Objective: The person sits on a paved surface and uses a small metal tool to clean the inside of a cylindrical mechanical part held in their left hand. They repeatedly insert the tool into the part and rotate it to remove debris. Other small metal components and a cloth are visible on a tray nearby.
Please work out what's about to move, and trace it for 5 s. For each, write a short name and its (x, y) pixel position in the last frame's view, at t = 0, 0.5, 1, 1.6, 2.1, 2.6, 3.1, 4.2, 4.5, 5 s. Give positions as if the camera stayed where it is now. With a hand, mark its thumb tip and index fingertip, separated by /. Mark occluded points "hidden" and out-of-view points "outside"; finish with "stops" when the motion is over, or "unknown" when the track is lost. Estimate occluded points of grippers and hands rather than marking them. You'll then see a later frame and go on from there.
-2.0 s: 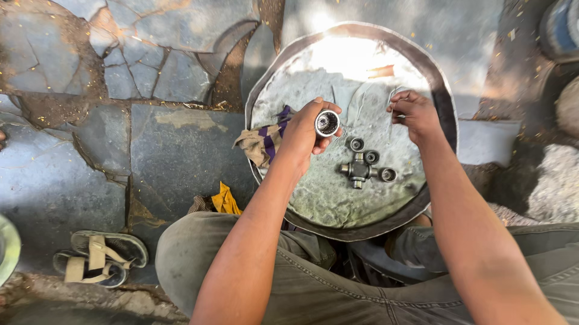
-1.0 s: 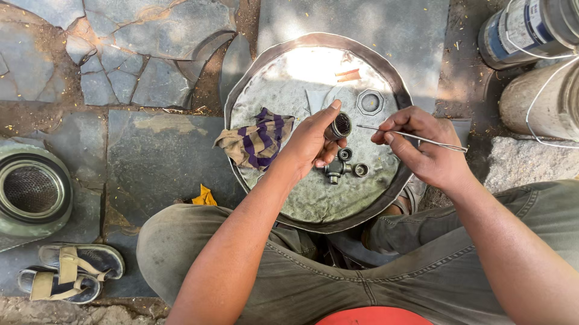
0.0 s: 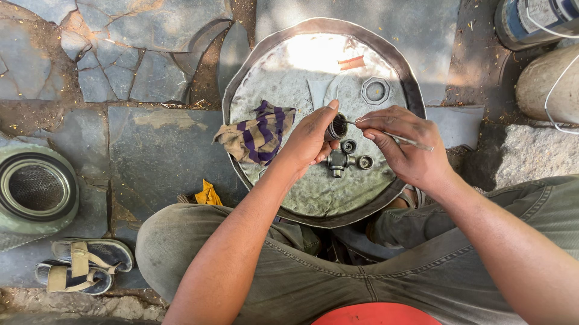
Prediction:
thin metal pick tool: (389, 135) (397, 144) (393, 141) (392, 147) stops
left hand: (334, 103)/(345, 116) (332, 98)/(342, 130) (333, 103)/(341, 135) (334, 102)/(342, 134) (331, 101)/(344, 128) (333, 101)/(345, 126) (333, 99)/(346, 126) (332, 101)/(346, 128) (332, 101)/(350, 129) (336, 101)/(347, 133)
right hand: (365, 134)/(360, 124) (367, 142)/(366, 128) (366, 141)/(364, 126) (362, 146)/(361, 134) (365, 143)/(364, 128) (367, 139)/(366, 125) (366, 146)/(364, 133) stops

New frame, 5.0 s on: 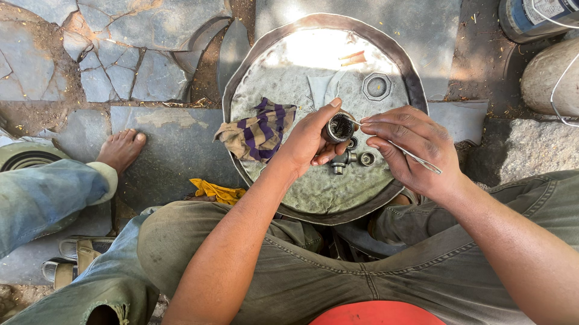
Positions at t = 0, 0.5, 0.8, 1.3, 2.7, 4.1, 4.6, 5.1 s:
thin metal pick tool: (395, 144) (387, 151) (397, 146) (396, 146) (389, 150) (389, 152) (414, 135) (408, 136)
left hand: (336, 101)/(347, 133) (334, 99)/(349, 129) (334, 99)/(348, 130) (337, 100)/(349, 131) (336, 99)/(349, 130) (336, 98)/(347, 130) (328, 94)/(348, 116) (325, 94)/(346, 122)
right hand: (366, 144)/(364, 129) (361, 151)/(358, 138) (371, 144)/(368, 130) (368, 144)/(365, 129) (362, 150)/(359, 137) (363, 155)/(359, 140) (385, 135)/(384, 125) (378, 136)/(377, 125)

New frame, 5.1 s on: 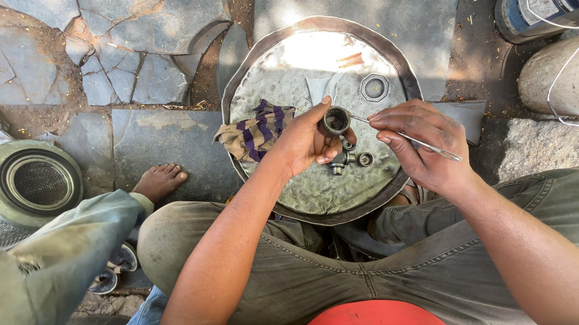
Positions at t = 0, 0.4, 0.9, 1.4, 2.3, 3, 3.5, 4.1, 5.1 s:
thin metal pick tool: (405, 137) (396, 141) (393, 141) (395, 139) (393, 142) (401, 143) (400, 142) (393, 145) (403, 143)
left hand: (324, 97)/(345, 124) (331, 95)/(340, 128) (332, 95)/(341, 129) (334, 96)/(342, 130) (334, 95)/(343, 129) (338, 95)/(346, 130) (338, 93)/(346, 129) stops
right hand: (376, 137)/(375, 126) (369, 142)/(367, 129) (366, 139)/(365, 128) (368, 138)/(366, 128) (366, 139)/(365, 129) (371, 139)/(370, 125) (370, 139)/(368, 125) (366, 142)/(364, 131) (374, 141)/(371, 126)

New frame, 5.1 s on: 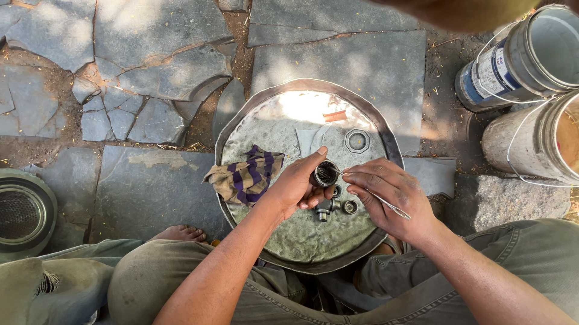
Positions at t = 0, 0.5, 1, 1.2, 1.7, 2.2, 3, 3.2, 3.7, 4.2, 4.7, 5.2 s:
cylindrical metal bearing cup: (325, 174) (326, 171) (328, 186) (330, 173) stops
thin metal pick tool: (373, 193) (367, 196) (374, 207) (373, 199) (375, 191) (379, 188) (371, 191) (366, 195) (372, 194) (382, 192) (379, 190) (373, 195)
left hand: (322, 149)/(330, 179) (323, 146)/(333, 177) (324, 158)/(334, 190) (328, 147)/(336, 183) (327, 141)/(336, 173) (324, 142)/(330, 174) (325, 142)/(332, 176) (325, 142)/(335, 175) (325, 142)/(336, 174) (324, 142)/(339, 172) (327, 144)/(335, 176) (326, 143)/(334, 176)
right hand: (349, 191)/(347, 178) (346, 195)/(344, 182) (352, 204)/(348, 191) (351, 196)/(349, 183) (353, 190)/(350, 174) (357, 184)/(353, 172) (351, 191)/(348, 177) (349, 196)/(343, 182) (352, 192)/(350, 179) (359, 189)/(356, 175) (357, 188)/(353, 175) (352, 194)/(349, 182)

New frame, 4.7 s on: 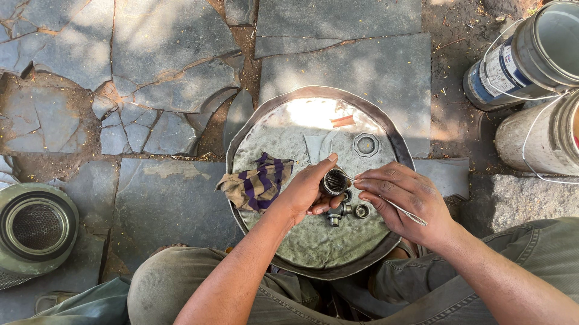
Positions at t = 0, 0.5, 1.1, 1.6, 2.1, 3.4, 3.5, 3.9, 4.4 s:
left hand: (333, 157)/(343, 188) (332, 156)/(341, 188) (334, 156)/(343, 189) (335, 157)/(343, 188) (333, 160)/(343, 188) (333, 155)/(342, 174) (334, 155)/(343, 174) (334, 155)/(342, 173) (333, 152)/(341, 165)
right hand: (363, 198)/(358, 185) (359, 203)/(355, 191) (355, 209)/(351, 194) (355, 207)/(350, 193) (362, 202)/(359, 187) (364, 193)/(363, 180) stops

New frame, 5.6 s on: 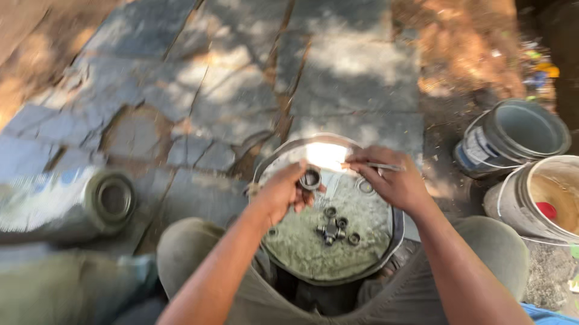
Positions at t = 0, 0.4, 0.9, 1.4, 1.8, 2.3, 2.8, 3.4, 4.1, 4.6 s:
cylindrical metal bearing cup: (309, 179) (331, 181) (327, 178) (324, 181) (328, 182) stops
thin metal pick tool: (373, 165) (391, 153) (395, 181) (378, 193) (375, 192) (374, 192) (373, 196) stops
left hand: (302, 161)/(316, 173) (320, 175)/(331, 168) (316, 168)/(331, 171) (313, 168)/(330, 169) (318, 170)/(332, 169) stops
right hand: (354, 167)/(351, 159) (374, 161)/(369, 152) (378, 185)/(370, 174) (362, 194)/(355, 185) (359, 192)/(352, 181) (359, 193)/(351, 183) stops

